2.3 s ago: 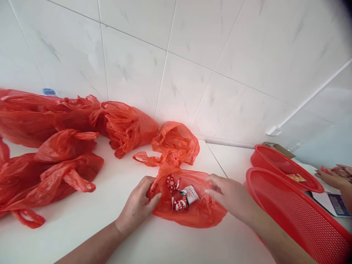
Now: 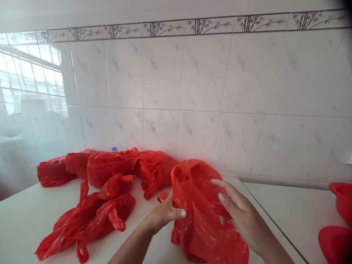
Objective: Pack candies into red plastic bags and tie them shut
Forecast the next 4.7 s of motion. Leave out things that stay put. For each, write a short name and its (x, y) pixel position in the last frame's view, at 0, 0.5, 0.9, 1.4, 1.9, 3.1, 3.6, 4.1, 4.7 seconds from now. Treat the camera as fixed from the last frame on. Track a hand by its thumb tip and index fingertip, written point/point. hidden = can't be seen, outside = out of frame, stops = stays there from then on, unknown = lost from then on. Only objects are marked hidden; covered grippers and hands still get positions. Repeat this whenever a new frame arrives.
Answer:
red plastic bag: (206, 224) (211, 231) (211, 240) (214, 245) (211, 247) (204, 255) (138, 221) (80, 189) (85, 205)
left hand: (188, 212)/(191, 185) (198, 192)/(199, 190) (205, 214)/(203, 196) (200, 197)/(201, 205) (203, 203)/(200, 205) outside unknown
right hand: (218, 191)/(212, 183) (208, 208)/(206, 191) (202, 192)/(200, 201) (211, 198)/(202, 204) (211, 205)/(205, 196) (217, 205)/(217, 207) unknown

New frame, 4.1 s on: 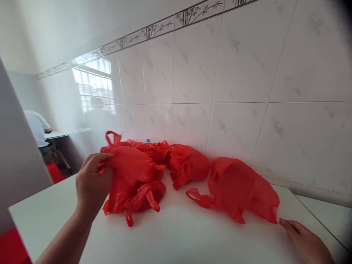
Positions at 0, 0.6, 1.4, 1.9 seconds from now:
red plastic bag: (129, 169) (130, 181) (132, 178) (132, 178)
red plastic bag: (217, 203) (217, 203) (245, 225) (237, 241)
left hand: (109, 167)/(116, 158) (122, 184)/(121, 177) (213, 214)/(214, 217) (230, 220)/(235, 233)
right hand: (280, 221)/(282, 227) (261, 210)/(264, 210) (292, 238)/(291, 236) (240, 230)/(243, 240)

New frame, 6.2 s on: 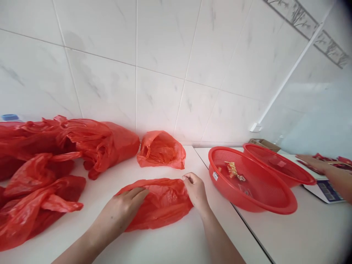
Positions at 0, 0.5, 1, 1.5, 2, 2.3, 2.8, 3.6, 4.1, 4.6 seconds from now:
red plastic bag: (157, 203) (154, 200) (153, 207) (158, 200) (158, 199) (158, 201) (157, 196) (157, 203) (153, 202) (158, 191)
left hand: (135, 202)/(149, 194) (127, 203)/(142, 189) (140, 214)/(145, 197) (128, 204)/(137, 186) (126, 197)/(133, 187) (123, 195)/(127, 182) (124, 203)/(126, 182) (132, 193)/(134, 185) (127, 188)/(129, 183) (128, 179)/(128, 181)
right hand: (184, 177)/(182, 182) (177, 186)/(175, 180) (162, 226)/(155, 197) (170, 187)/(168, 187) (153, 200)/(150, 188) (148, 212)/(148, 188) (163, 186)/(170, 174) (164, 185)/(166, 175) (192, 173)/(195, 168) (242, 200)/(236, 194)

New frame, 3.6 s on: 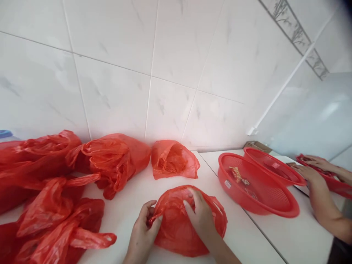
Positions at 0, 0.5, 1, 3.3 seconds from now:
red plastic bag: (186, 221) (184, 222) (184, 208) (183, 205)
handful of gold and red wrapped candies: (239, 177) (239, 177) (239, 177) (233, 183)
left hand: (161, 214)/(158, 204) (156, 210)/(153, 202) (154, 199)/(151, 199) (155, 199)/(152, 199)
right hand: (188, 201)/(187, 190) (218, 188)/(216, 182) (257, 208)/(249, 201) (235, 181)/(227, 180)

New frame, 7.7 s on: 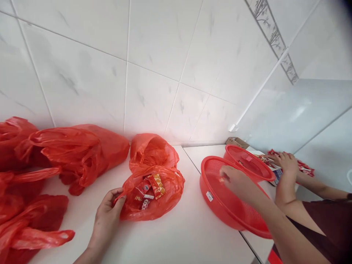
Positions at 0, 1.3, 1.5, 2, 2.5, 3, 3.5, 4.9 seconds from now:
red plastic bag: (151, 193) (165, 185) (170, 186) (166, 189) (166, 194) (165, 194) (171, 195) outside
handful of gold and red wrapped candies: (150, 191) (156, 187) hidden hidden hidden hidden hidden hidden
left hand: (129, 193)/(126, 190) (126, 173)/(124, 176) (130, 157)/(129, 157) (155, 159)/(152, 156) (160, 176)/(165, 176) (155, 171)/(154, 174) (159, 194)/(158, 201) outside
right hand: (222, 177)/(222, 181) (192, 154)/(190, 156) (200, 146)/(197, 148) (174, 156)/(167, 152) (168, 157)/(160, 168) (163, 169)/(159, 161) (168, 160)/(163, 161) (157, 173)/(154, 176)

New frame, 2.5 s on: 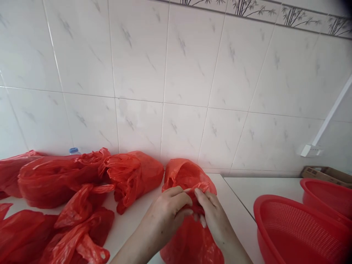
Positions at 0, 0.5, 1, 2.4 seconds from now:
red plastic bag: (191, 238) (191, 238) (200, 243) (64, 208)
left hand: (187, 210)/(193, 212) (182, 202)/(181, 206) (186, 237)/(184, 247) (66, 210)/(66, 186)
right hand: (196, 186)/(188, 200) (193, 202)/(189, 190) (199, 190)/(194, 191) (189, 206)/(186, 210)

